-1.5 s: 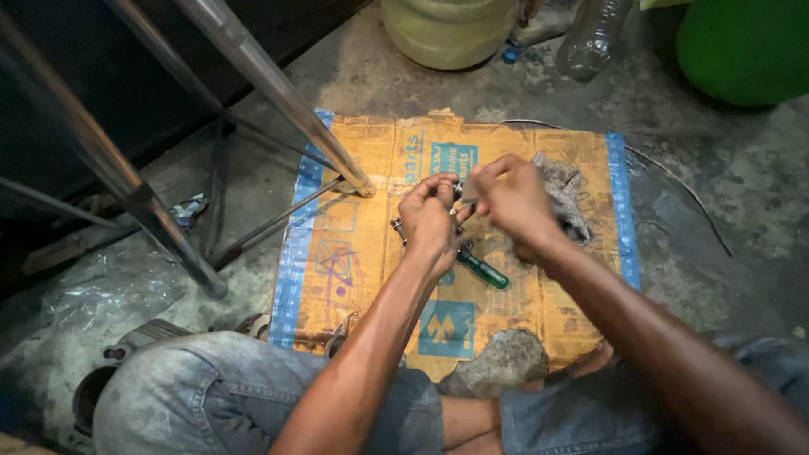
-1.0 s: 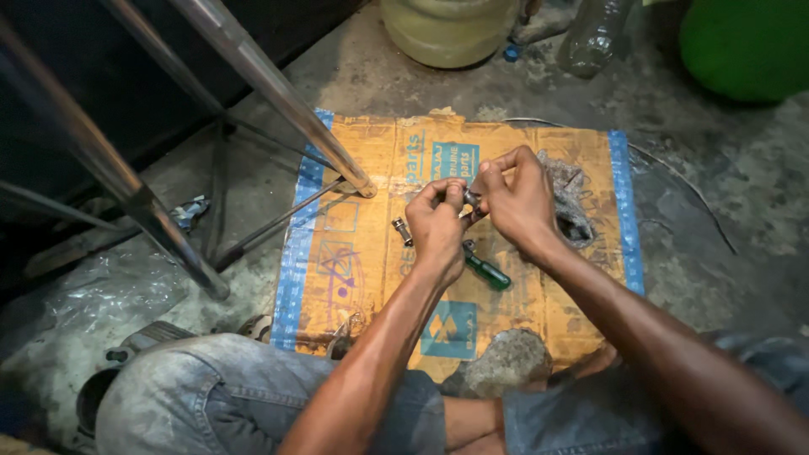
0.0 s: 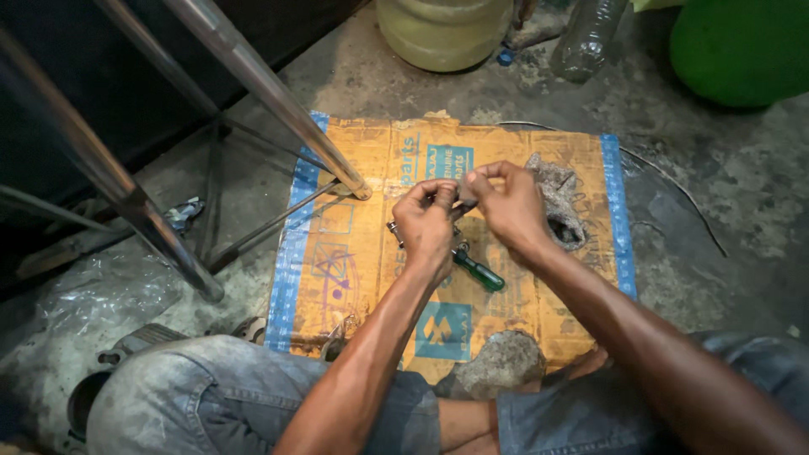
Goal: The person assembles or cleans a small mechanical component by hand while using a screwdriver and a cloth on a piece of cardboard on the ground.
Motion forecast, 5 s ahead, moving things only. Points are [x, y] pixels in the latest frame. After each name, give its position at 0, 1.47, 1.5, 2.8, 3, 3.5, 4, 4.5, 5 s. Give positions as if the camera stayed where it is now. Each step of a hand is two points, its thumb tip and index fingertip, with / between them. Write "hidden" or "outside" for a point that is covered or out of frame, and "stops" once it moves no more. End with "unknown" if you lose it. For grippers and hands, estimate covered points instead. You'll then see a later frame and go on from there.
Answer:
left hand: [450, 181]/[454, 183] [440, 178]/[446, 183] [441, 179]/[447, 183] [447, 186]/[457, 186] [447, 190]/[459, 188] [447, 197]/[456, 193] [451, 193]/[459, 193] [447, 187]/[456, 188] [429, 178]/[437, 178]
right hand: [471, 177]/[477, 180] [463, 175]/[463, 173] [463, 174]/[463, 173] [479, 198]/[444, 187] [470, 204]/[444, 198] [475, 199]/[447, 200] [475, 199]/[450, 197] [475, 193]/[459, 187] [473, 165]/[469, 175]

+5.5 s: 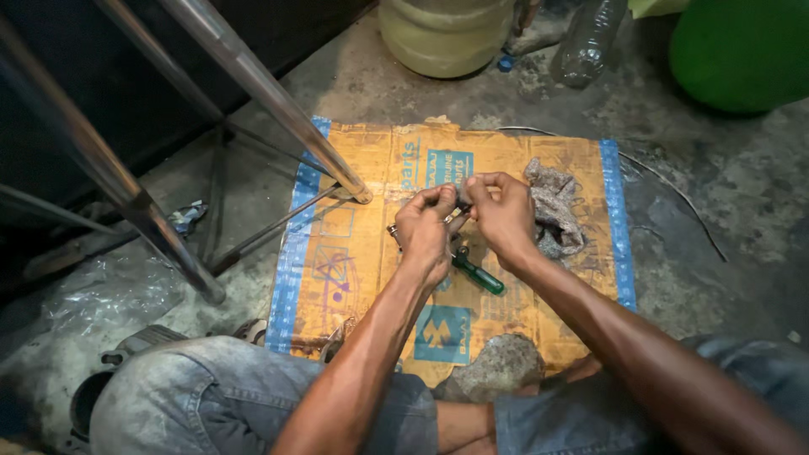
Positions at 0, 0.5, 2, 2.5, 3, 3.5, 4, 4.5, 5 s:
small piece of sandpaper: [465, 193] [465, 192] [460, 194] [462, 193] [468, 191] [486, 174] [463, 193] [470, 194] [461, 201]
right hand: [469, 181]/[471, 183] [468, 182]/[469, 183] [471, 179]/[466, 179] [475, 180]/[468, 180] [474, 178]/[468, 185] [491, 165]/[491, 167] [467, 181]/[469, 176] [467, 171]/[462, 178] [467, 179]/[460, 180]

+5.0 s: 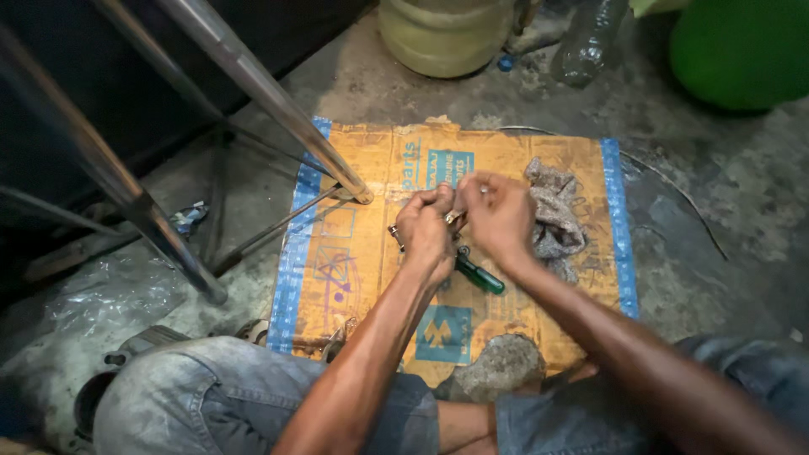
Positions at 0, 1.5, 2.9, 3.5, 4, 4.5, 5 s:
right hand: [466, 178]/[459, 179] [467, 184]/[467, 186] [460, 183]/[462, 181] [461, 195]/[460, 196] [460, 191]/[461, 191] [455, 187]/[455, 186] [458, 185]/[461, 180]

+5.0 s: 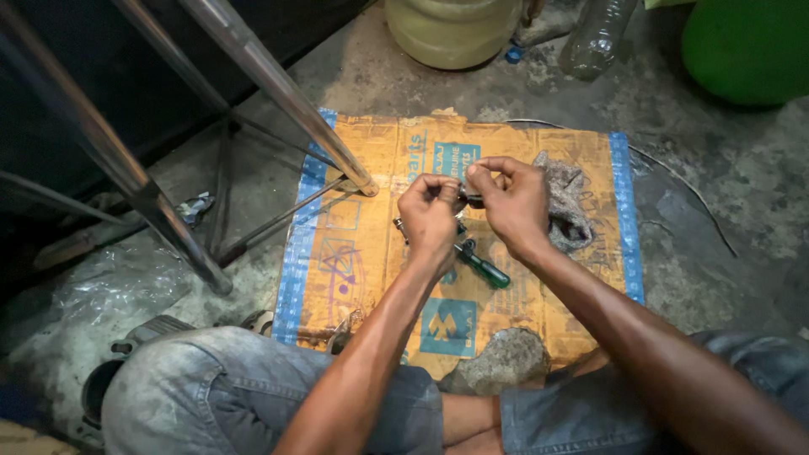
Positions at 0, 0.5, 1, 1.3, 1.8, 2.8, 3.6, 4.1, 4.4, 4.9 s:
small piece of sandpaper: [471, 186] [466, 191] [470, 194] [468, 192] [469, 191] [468, 192] [466, 187] [465, 198] [492, 167] [479, 172]
right hand: [468, 173]/[470, 169] [470, 173]/[472, 168] [475, 179]/[476, 174] [473, 174]/[475, 171] [471, 171]/[473, 168] [471, 167]/[473, 167] [469, 170]/[473, 166] [469, 176]/[471, 172] [493, 149]/[497, 148] [480, 176]/[476, 167]

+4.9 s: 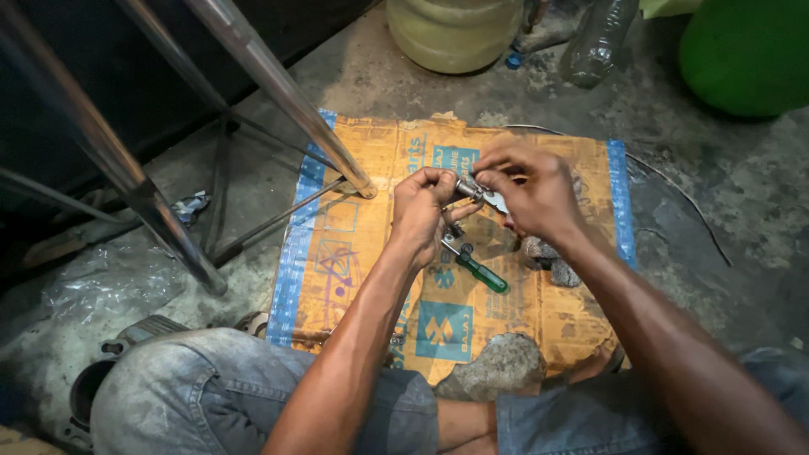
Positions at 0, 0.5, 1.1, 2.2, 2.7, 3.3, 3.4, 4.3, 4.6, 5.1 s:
small cylindrical metal part: [466, 188] [452, 187] [452, 192] [460, 187] [453, 183] [452, 183] [450, 186] [451, 180] [455, 181] [462, 190]
right hand: [482, 180]/[479, 170] [469, 213]/[457, 201] [478, 215]/[460, 209] [494, 184]/[488, 172] [489, 208]/[460, 195] [489, 210]/[457, 207] [497, 215]/[457, 207] [492, 209]/[464, 188] [492, 191]/[465, 185] [502, 191]/[472, 182]

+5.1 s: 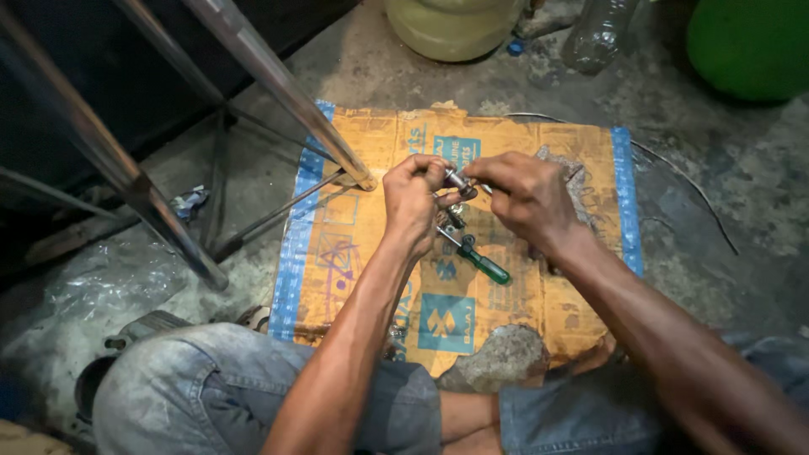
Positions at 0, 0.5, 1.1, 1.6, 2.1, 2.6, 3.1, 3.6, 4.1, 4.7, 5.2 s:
small cylindrical metal part: [458, 181] [448, 178] [457, 183] [449, 177] [455, 174] [472, 175] [475, 179] [462, 182] [453, 178] [452, 172] [466, 180]
small piece of sandpaper: hidden hidden hidden hidden [492, 159] [483, 164] [484, 156] [477, 154] [459, 173] hidden hidden
left hand: [438, 162]/[445, 169] [439, 161]/[443, 166] [437, 166]/[443, 171] [442, 158]/[447, 164] [439, 159]/[442, 163] [485, 201]/[453, 152] [466, 167]/[463, 149] [447, 167]/[461, 163] [448, 179]/[451, 155] [452, 188]/[456, 163] [453, 183]/[455, 164]
right hand: [497, 181]/[466, 172] [488, 202]/[455, 190] [487, 181]/[460, 176] [480, 207]/[452, 199] [496, 142]/[495, 140] [480, 155]/[477, 148] [480, 162]/[474, 158] [482, 164]/[477, 154] [501, 194]/[461, 175] [502, 191]/[464, 181] [502, 178]/[469, 170]

